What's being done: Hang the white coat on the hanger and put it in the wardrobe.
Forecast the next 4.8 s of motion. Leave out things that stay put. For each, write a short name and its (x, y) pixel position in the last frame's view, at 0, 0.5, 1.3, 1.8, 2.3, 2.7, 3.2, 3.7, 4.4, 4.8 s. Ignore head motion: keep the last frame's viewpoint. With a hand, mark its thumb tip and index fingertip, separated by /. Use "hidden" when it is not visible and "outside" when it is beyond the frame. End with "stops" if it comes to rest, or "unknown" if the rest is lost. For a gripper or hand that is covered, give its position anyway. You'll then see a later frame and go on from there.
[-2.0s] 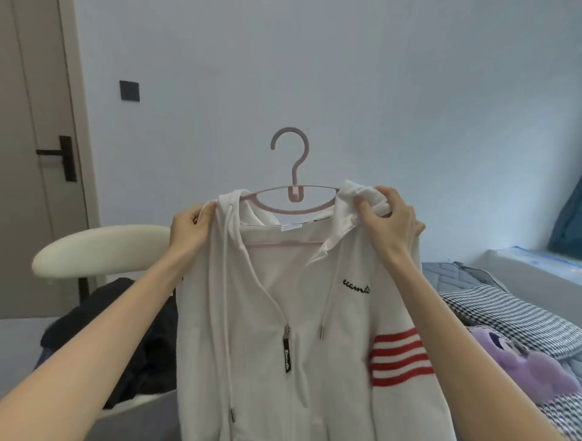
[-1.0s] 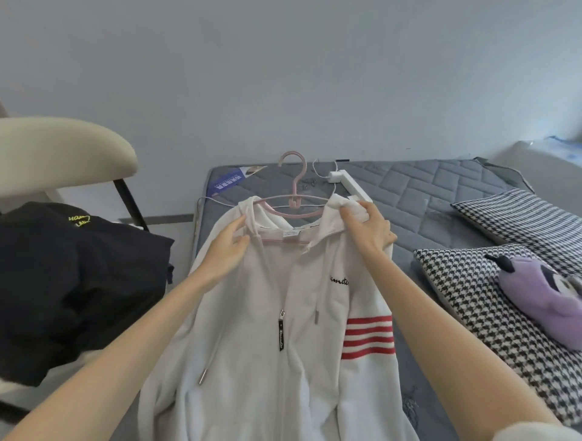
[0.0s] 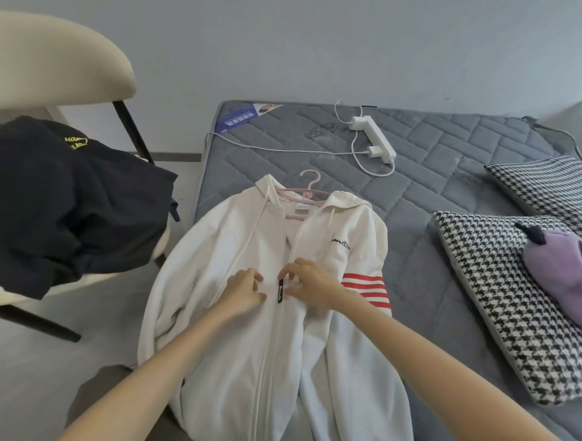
white zip hoodie with red stripes: (273, 318) (272, 321) (277, 314) (276, 313) (275, 301) (276, 301) (275, 297) (264, 252) outside hidden
pale pink plastic hanger: (307, 195) (307, 195) (307, 195) (307, 195) (307, 195) (303, 195) (297, 183) (256, 49) hidden hidden
left hand: (263, 295)/(259, 281) (279, 316)/(258, 288) (278, 289)/(259, 249) (282, 291)/(260, 246) (282, 292)/(262, 246) (283, 292)/(263, 244) (276, 286)/(263, 242) (219, 202)/(209, 156) unknown
right hand: (286, 289)/(280, 277) (280, 289)/(285, 290) (280, 274)/(284, 259) (281, 268)/(283, 268) (292, 217)/(291, 217) (307, 197)/(318, 199) (304, 178)/(309, 187) (268, 30)/(280, 55) unknown

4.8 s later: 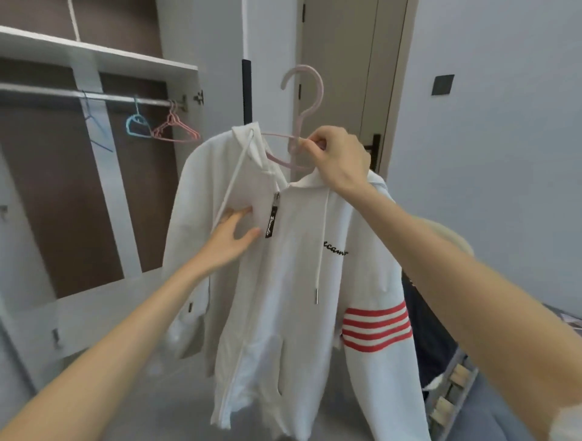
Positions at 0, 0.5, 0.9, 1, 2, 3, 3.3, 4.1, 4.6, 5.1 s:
white zip hoodie with red stripes: (291, 282) (229, 271) (212, 182) (209, 153) (176, 167) (166, 156) (159, 155) (175, 139) (179, 136) (178, 144)
pale pink plastic hanger: (295, 145) (230, 190) (216, 130) (210, 103) (192, 129) (163, 73) (165, 75) (188, 83) (185, 81) (182, 65)
left hand: (259, 227)/(253, 206) (226, 223)/(219, 224) (210, 158)/(204, 160) (206, 128)/(200, 139) (163, 104)/(171, 114) (138, 118)/(134, 129) (113, 108)/(100, 99) (123, 92)/(117, 98) (113, 94)/(106, 98) (89, 100)/(89, 110)
right hand: (300, 135)/(305, 147) (234, 186)/(239, 194) (218, 129)/(223, 140) (213, 105)/(220, 115) (178, 134)/(183, 149) (159, 82)/(169, 85) (161, 79)/(173, 89) (184, 90)/(186, 93) (181, 87)/(188, 89) (171, 61)/(180, 76)

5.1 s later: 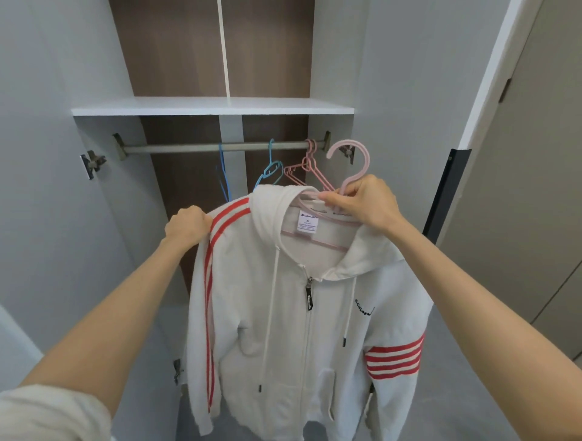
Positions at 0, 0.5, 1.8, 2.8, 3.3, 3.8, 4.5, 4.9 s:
white zip hoodie with red stripes: (305, 323) (321, 322) (302, 324) (268, 304) (254, 320) (251, 319) (273, 322) (257, 328)
pale pink plastic hanger: (335, 200) (324, 203) (301, 223) (267, 220) (260, 216) (261, 219) (265, 237) (267, 240)
left hand: (206, 217)/(204, 229) (268, 196)/(255, 202) (275, 216)/(273, 220) (240, 213)/(240, 221) (229, 207)/(233, 215) (212, 221)/(205, 202) (208, 206)/(216, 202) (223, 219)/(224, 212)
right hand: (317, 192)/(328, 207) (307, 197)/(325, 216) (354, 213)/(364, 223) (318, 221)/(321, 200) (325, 220)/(314, 211) (256, 218)/(263, 235) (262, 237)/(273, 248) (263, 239)/(275, 252)

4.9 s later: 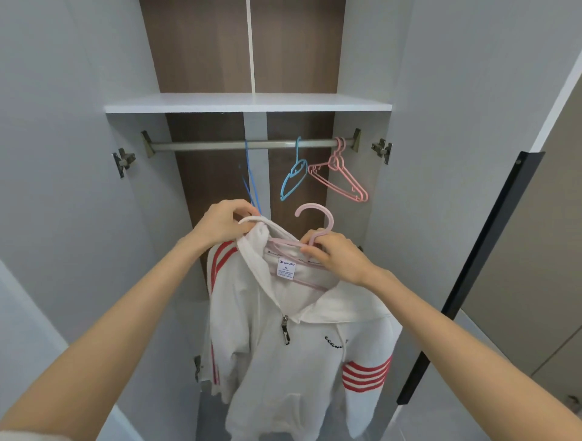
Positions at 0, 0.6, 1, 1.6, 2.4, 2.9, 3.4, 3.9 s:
white zip hoodie with red stripes: (296, 341) (299, 330) (296, 326) (294, 321) (314, 330) (316, 327) (310, 317) (303, 315)
pale pink plastic hanger: (306, 247) (311, 251) (313, 237) (308, 236) (315, 242) (322, 239) (313, 230) (307, 227)
left hand: (259, 223)/(260, 215) (240, 219)/(258, 219) (230, 223)/(224, 231) (218, 219)/(218, 227) (255, 228)/(262, 228) (274, 231)/(268, 216) (255, 209)/(254, 210) (255, 203)/(249, 224)
right hand: (302, 246)/(314, 261) (307, 250)/(318, 264) (309, 234)/(317, 248) (304, 235)/(311, 246) (310, 239)/(323, 249) (320, 237)/(327, 251) (311, 227)/(320, 238) (305, 223)/(309, 233)

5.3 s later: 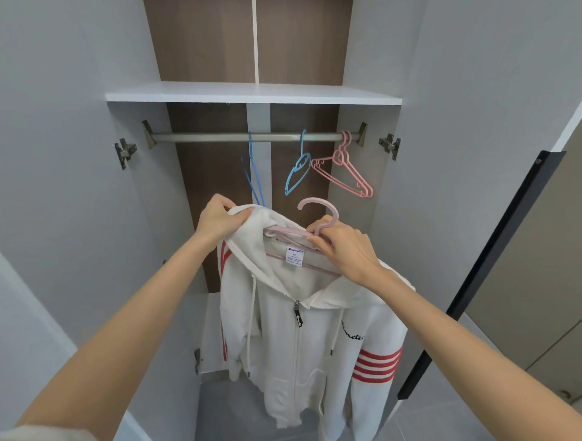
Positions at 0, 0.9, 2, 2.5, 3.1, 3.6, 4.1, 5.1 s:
white zip hoodie with red stripes: (305, 323) (280, 316) (249, 234) (220, 226) (200, 232) (200, 231) (204, 224) (203, 229)
pale pink plastic hanger: (312, 238) (275, 216) (240, 153) (216, 153) (196, 154) stops
left hand: (252, 207)/(236, 211) (242, 222)/(247, 212) (217, 162)/(221, 159) (210, 165)/(206, 164) (181, 171)/(182, 173) (183, 178)/(182, 180) (184, 169)/(177, 158) (214, 167)/(213, 157)
right hand: (308, 235)/(313, 243) (268, 214)/(278, 222) (233, 160)/(231, 159) (211, 147)/(212, 146) (193, 151)/(194, 152) (194, 154)/(194, 154) (205, 159)/(203, 156) (257, 157)/(257, 151)

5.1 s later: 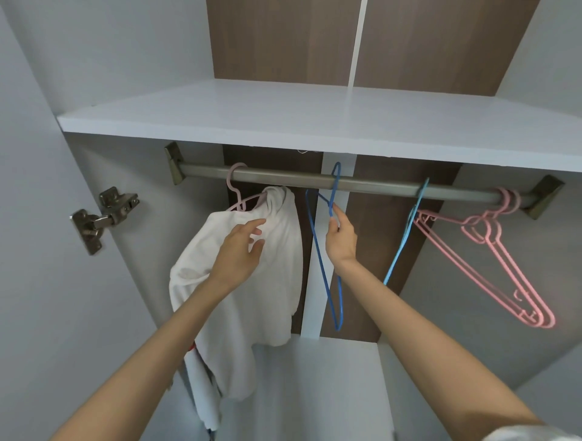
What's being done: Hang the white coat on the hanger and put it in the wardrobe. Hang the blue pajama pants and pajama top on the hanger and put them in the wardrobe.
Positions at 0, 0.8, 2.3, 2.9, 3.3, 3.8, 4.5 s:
dark blue wire hanger: (327, 250) (357, 305) outside outside outside outside outside
left hand: (261, 237)/(263, 217) (279, 273)/(281, 245) unknown
right hand: (334, 218)/(335, 205) (347, 276)/(338, 270) unknown

